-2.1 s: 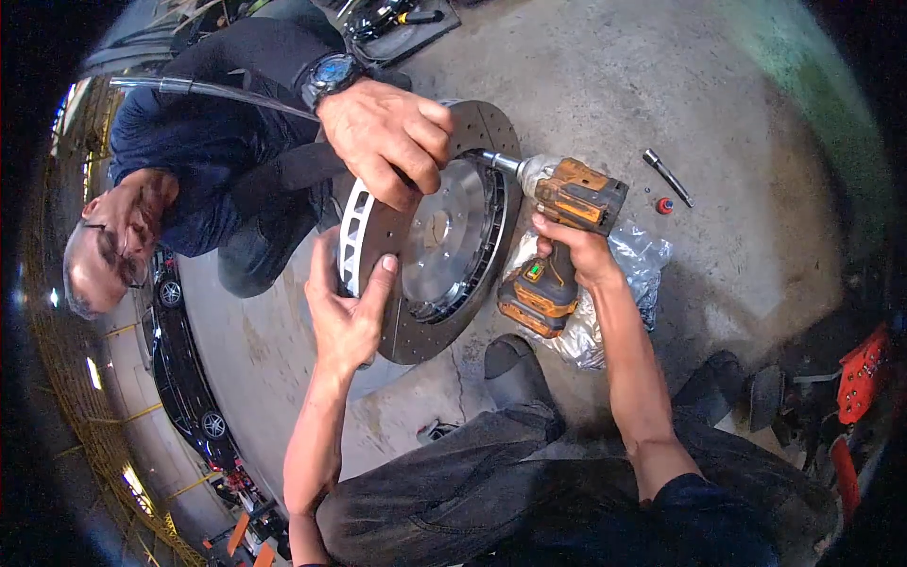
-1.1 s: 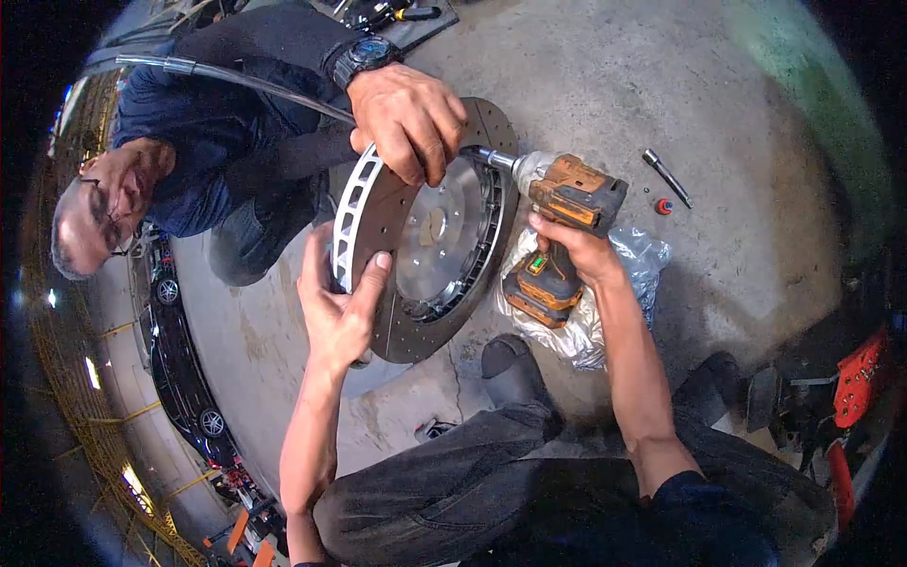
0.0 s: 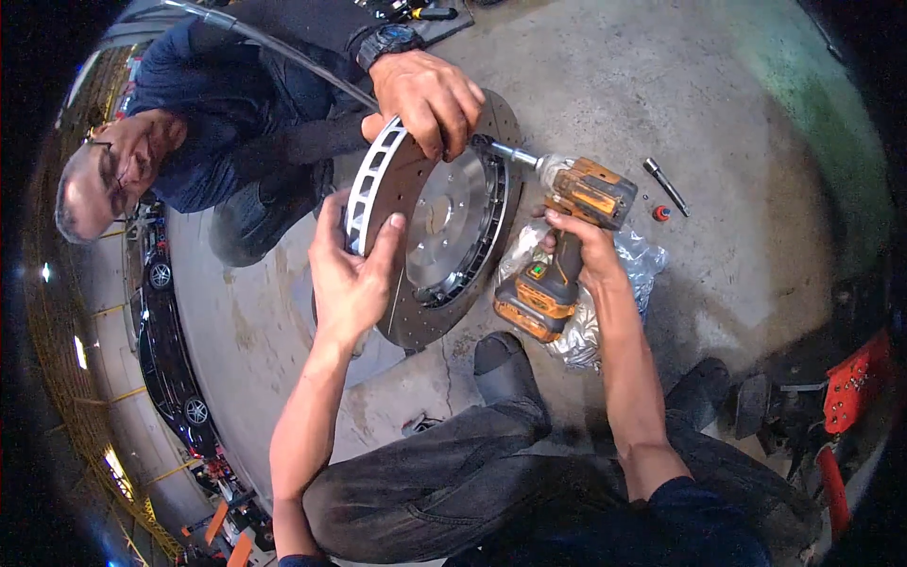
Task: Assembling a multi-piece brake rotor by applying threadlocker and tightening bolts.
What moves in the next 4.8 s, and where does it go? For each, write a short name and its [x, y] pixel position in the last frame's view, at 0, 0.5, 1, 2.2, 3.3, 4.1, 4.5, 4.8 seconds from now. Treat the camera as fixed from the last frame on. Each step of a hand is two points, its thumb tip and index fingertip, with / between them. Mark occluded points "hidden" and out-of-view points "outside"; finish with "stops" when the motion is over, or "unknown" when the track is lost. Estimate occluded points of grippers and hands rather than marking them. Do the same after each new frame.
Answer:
orange and black cordless impact wrench: [571, 230] [562, 242] [558, 245] [567, 235] stops
drilled two-piece brake rotor: [437, 220] [430, 220] [430, 220] [431, 220] [419, 232] [416, 233] [414, 234] [410, 238]
left hand: [397, 218]/[371, 200] [385, 224]/[363, 209] [394, 234]/[369, 212] [413, 198]/[381, 177] [412, 205]/[378, 171] [413, 202]/[378, 171] [413, 205]/[375, 173] [409, 209]/[372, 176]
right hand: [549, 214]/[544, 205] [548, 224]/[535, 222] [543, 224]/[535, 218] [550, 213]/[541, 211] [556, 215]/[550, 210] stops

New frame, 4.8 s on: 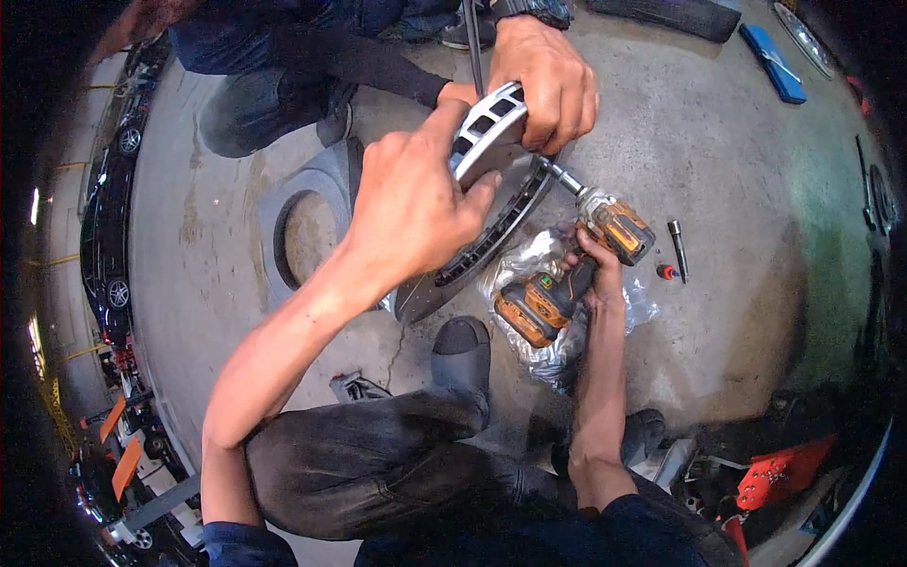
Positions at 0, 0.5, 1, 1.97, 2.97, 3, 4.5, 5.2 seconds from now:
orange and black cordless impact wrench: [590, 258] [591, 257] [591, 257] [592, 256] [587, 259] [588, 259] [569, 278] [557, 280]
drilled two-piece brake rotor: [479, 203] [480, 200] [481, 200] [488, 198] stops
right hand: [582, 229]/[577, 223] [583, 230]/[578, 225] [583, 231]/[578, 223] [583, 232]/[578, 224] [578, 231]/[574, 224] [579, 231]/[575, 225] [565, 253]/[560, 244] [553, 253]/[548, 247]

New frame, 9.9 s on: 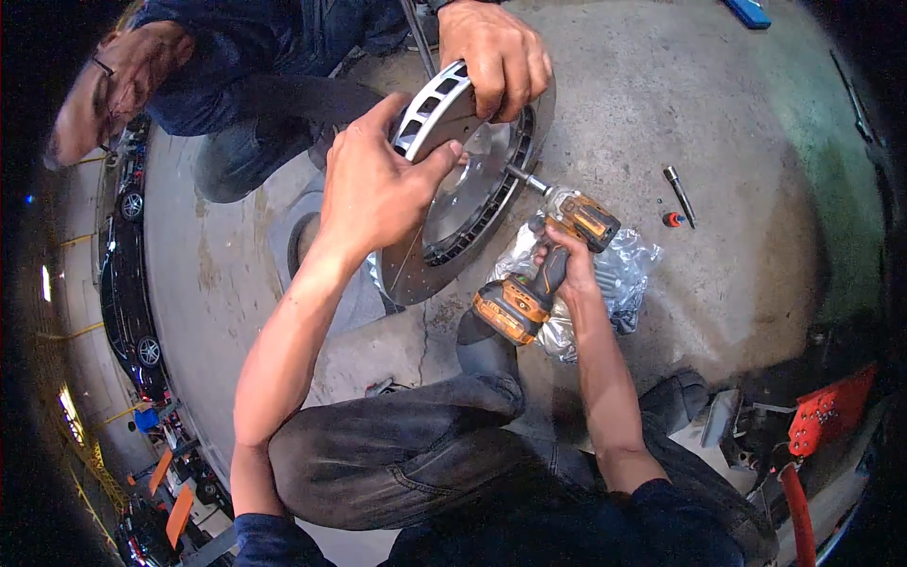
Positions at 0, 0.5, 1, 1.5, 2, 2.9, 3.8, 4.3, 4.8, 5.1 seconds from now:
orange and black cordless impact wrench: [560, 255] [563, 253] [564, 251] [570, 256] [610, 289] [574, 284] [531, 302] [510, 299] [490, 295] [488, 291]
drilled two-piece brake rotor: [459, 172] [457, 172] [461, 174] [467, 182] [457, 177] [397, 174] [441, 150] [442, 135] [444, 125] [445, 125]
left hand: [450, 149]/[419, 121] [448, 150]/[415, 118] [433, 221]/[382, 159] [431, 277]/[421, 261] [424, 280]/[402, 265] [350, 196]/[328, 206] [419, 119]/[390, 69] [446, 72]/[414, 25] stops
right hand: [551, 226]/[547, 222] [551, 224]/[547, 220] [553, 229]/[548, 224] [564, 232]/[553, 229] [609, 278]/[602, 263] [563, 282]/[561, 263] [513, 305]/[503, 298] [489, 299]/[483, 290] [467, 294]/[461, 282] [461, 295]/[455, 284]

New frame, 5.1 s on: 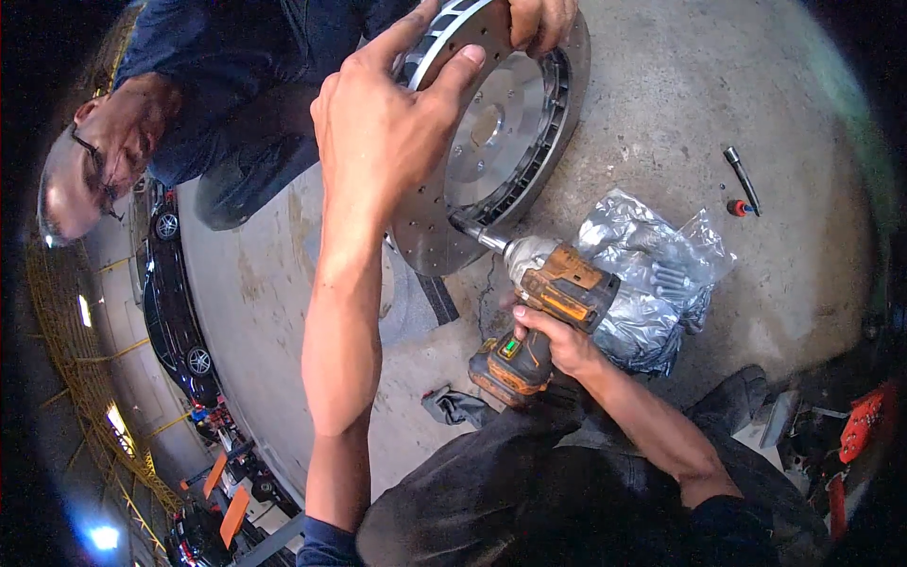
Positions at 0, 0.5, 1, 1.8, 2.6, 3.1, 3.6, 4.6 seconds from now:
orange and black cordless impact wrench: [548, 305] [553, 303] [558, 300] [556, 304] [543, 296] [542, 296] [541, 296] [568, 284]
drilled two-piece brake rotor: [485, 128] [485, 129] [488, 129] [483, 134] [503, 126] [503, 128] [504, 128] [487, 128]
left hand: [469, 57]/[423, 9] [472, 53]/[418, 9] [483, 56]/[426, 15] [482, 62]/[422, 24] [454, 56]/[407, 29] [458, 59]/[409, 31] [459, 62]/[409, 31] [428, 60]/[392, 33]
right hand: [519, 311]/[512, 298] [523, 301]/[515, 297] [524, 305]/[520, 302] [524, 308]/[518, 307] [507, 307]/[509, 306] [507, 309]/[508, 307] [504, 309]/[503, 301] [538, 316]/[533, 278]

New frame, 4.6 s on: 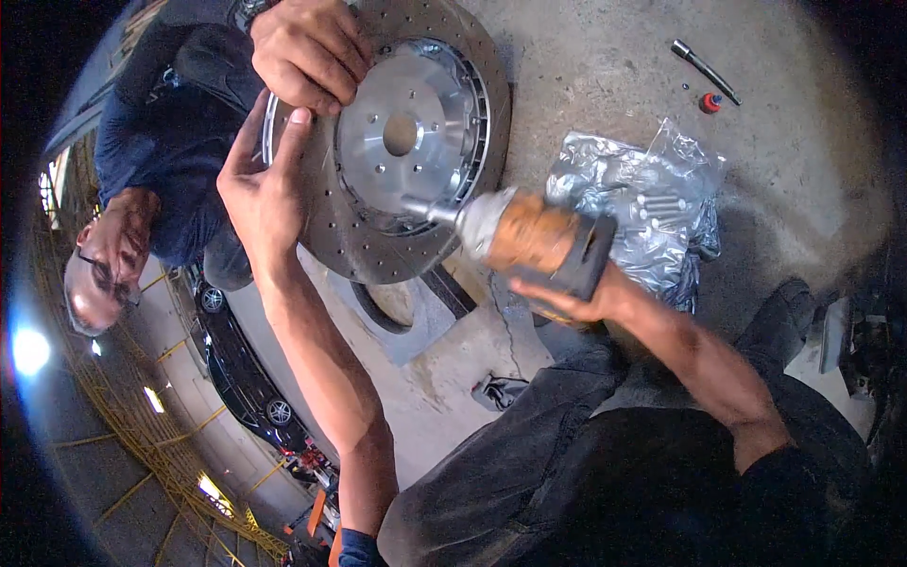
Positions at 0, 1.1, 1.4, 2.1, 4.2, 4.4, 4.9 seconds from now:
orange and black cordless impact wrench: [541, 248] [487, 280] [487, 281] [493, 265] [520, 207] [510, 209] [531, 215]
drilled two-piece brake rotor: [391, 136] [386, 136] [382, 139] [384, 136] [389, 138] [382, 146] [378, 155]
left hand: [302, 113]/[277, 100] [312, 119]/[287, 112] [309, 120]/[286, 112] [312, 114]/[289, 109] [313, 111]/[307, 128] [312, 125]/[299, 139] [323, 127]/[302, 143]
right hand: [519, 290]/[504, 254] [450, 306]/[443, 289] [446, 304]/[443, 292] [458, 301]/[451, 275] [483, 248]/[478, 209] [474, 243]/[464, 209] [489, 241]/[477, 218]

